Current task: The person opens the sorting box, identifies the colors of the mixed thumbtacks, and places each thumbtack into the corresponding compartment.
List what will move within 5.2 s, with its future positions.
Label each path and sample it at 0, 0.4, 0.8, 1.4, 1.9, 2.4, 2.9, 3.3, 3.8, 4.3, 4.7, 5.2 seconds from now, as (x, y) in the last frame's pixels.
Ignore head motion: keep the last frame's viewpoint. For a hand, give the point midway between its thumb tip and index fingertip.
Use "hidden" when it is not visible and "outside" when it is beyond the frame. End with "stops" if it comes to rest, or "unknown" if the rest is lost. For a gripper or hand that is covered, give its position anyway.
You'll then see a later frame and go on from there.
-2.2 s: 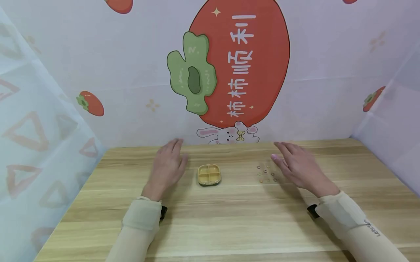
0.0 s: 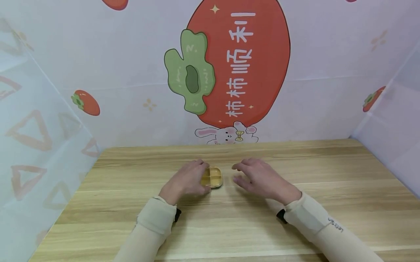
yellow sorting box with clear lid: (211, 178) (216, 181) (222, 185) (225, 187) stops
left hand: (206, 178) (212, 181) (218, 186) (221, 189) (219, 189) (216, 190) (216, 190) (216, 190) (218, 188) (218, 186) (218, 186) (216, 190)
right hand: (231, 177) (227, 185) (225, 189) (226, 191) (227, 191) (226, 191) (226, 191) (226, 188) (229, 188) (228, 186) (229, 182) (230, 179)

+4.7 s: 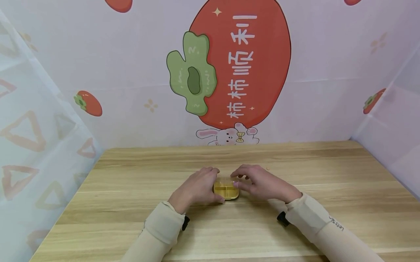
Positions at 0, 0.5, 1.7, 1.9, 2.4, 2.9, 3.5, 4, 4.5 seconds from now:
right hand: (230, 183) (231, 179) (235, 173) (235, 172) (235, 172) (235, 171) (239, 170) (256, 177) unknown

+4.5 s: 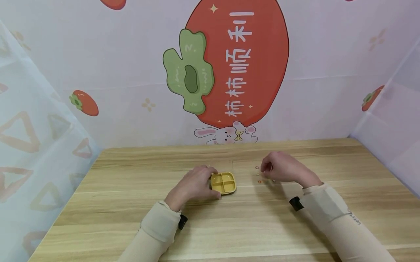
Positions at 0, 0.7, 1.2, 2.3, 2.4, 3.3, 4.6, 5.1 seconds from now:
red thumbtack: (259, 181) (259, 181) (259, 181) (259, 180) (258, 180) (253, 180) (233, 180) (230, 180)

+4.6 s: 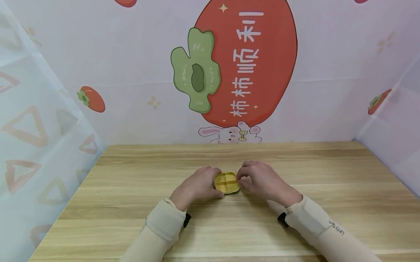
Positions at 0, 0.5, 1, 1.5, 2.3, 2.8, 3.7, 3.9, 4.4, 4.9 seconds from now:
red thumbtack: (238, 180) (234, 180) (233, 183) (233, 184) (231, 189) stops
right hand: (235, 183) (232, 184) (231, 185) (231, 185) (231, 185) (233, 185) (251, 175) (255, 175) (265, 177) (269, 179)

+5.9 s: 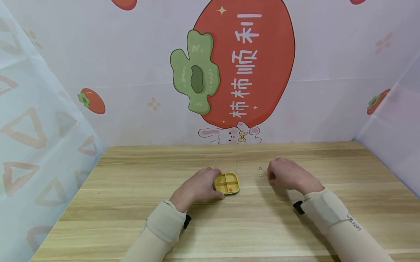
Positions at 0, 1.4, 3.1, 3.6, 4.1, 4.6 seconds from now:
yellow thumbtack: (270, 182) (271, 181) hidden (241, 176) (237, 173) (234, 174)

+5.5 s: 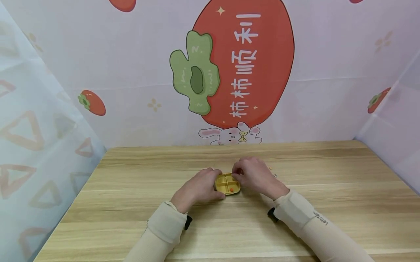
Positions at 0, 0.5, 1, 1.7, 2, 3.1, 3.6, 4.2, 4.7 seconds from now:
right hand: (230, 176) (230, 176) (230, 176) (230, 176) (232, 176) (243, 175) (254, 171) (263, 172) (262, 172)

